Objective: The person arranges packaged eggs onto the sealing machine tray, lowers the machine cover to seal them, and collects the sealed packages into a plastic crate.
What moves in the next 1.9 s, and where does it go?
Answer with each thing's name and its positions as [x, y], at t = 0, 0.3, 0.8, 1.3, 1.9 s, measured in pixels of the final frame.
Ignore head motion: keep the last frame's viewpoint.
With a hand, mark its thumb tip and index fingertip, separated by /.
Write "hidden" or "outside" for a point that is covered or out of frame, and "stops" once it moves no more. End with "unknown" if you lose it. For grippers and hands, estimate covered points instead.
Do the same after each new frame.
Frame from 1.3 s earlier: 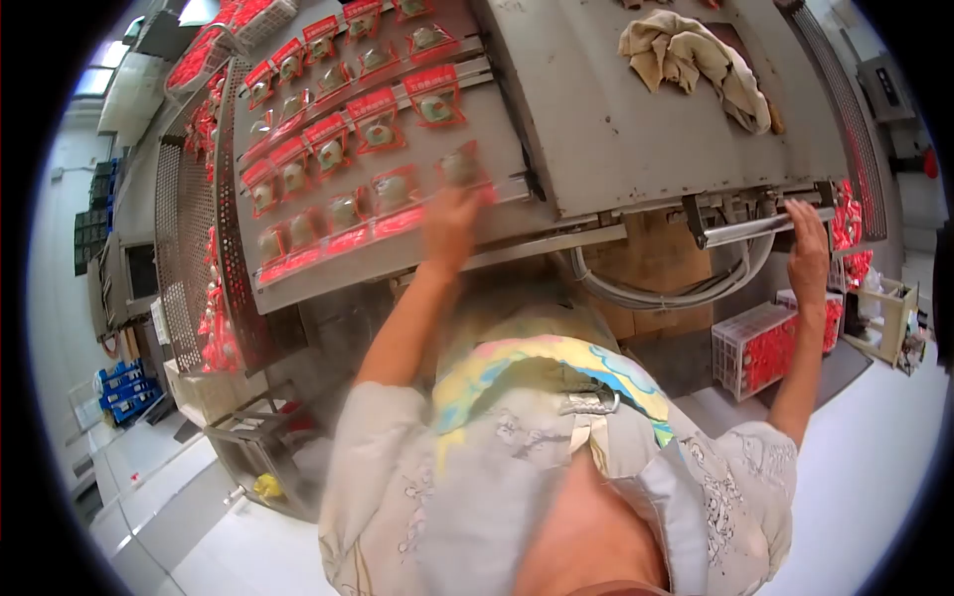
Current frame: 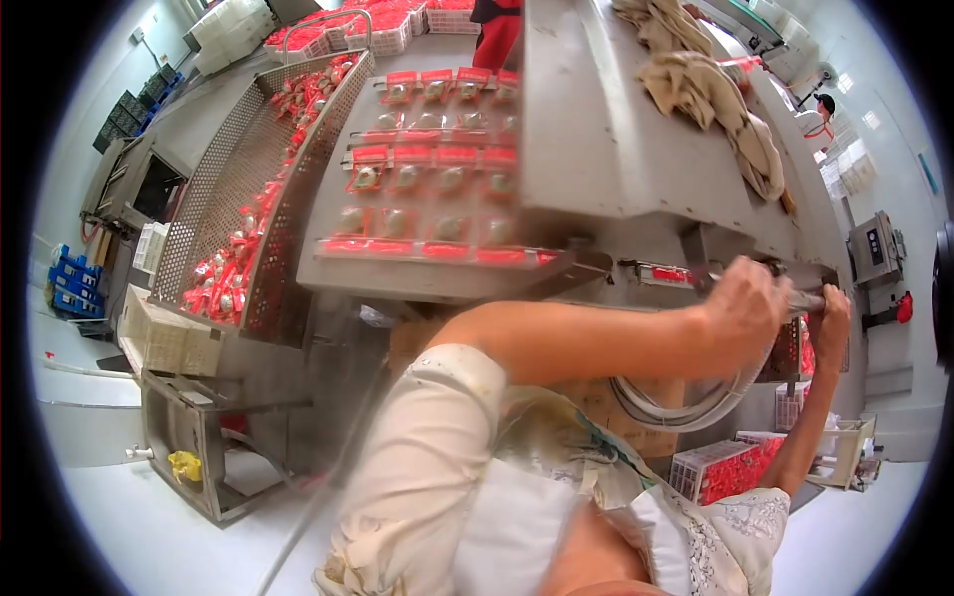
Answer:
steel sealing machine cover with bar handle: [656, 149] [513, 143] [433, 180] [519, 189] [651, 188]
left hand: [756, 345]/[776, 285] [610, 313]/[555, 272] [408, 283]/[389, 294] [399, 278]/[387, 273] [703, 278]/[692, 244]
right hand: [821, 303]/[824, 293] [724, 294]/[731, 282] [525, 322]/[528, 312] [492, 334]/[509, 305] [736, 319]/[754, 288]

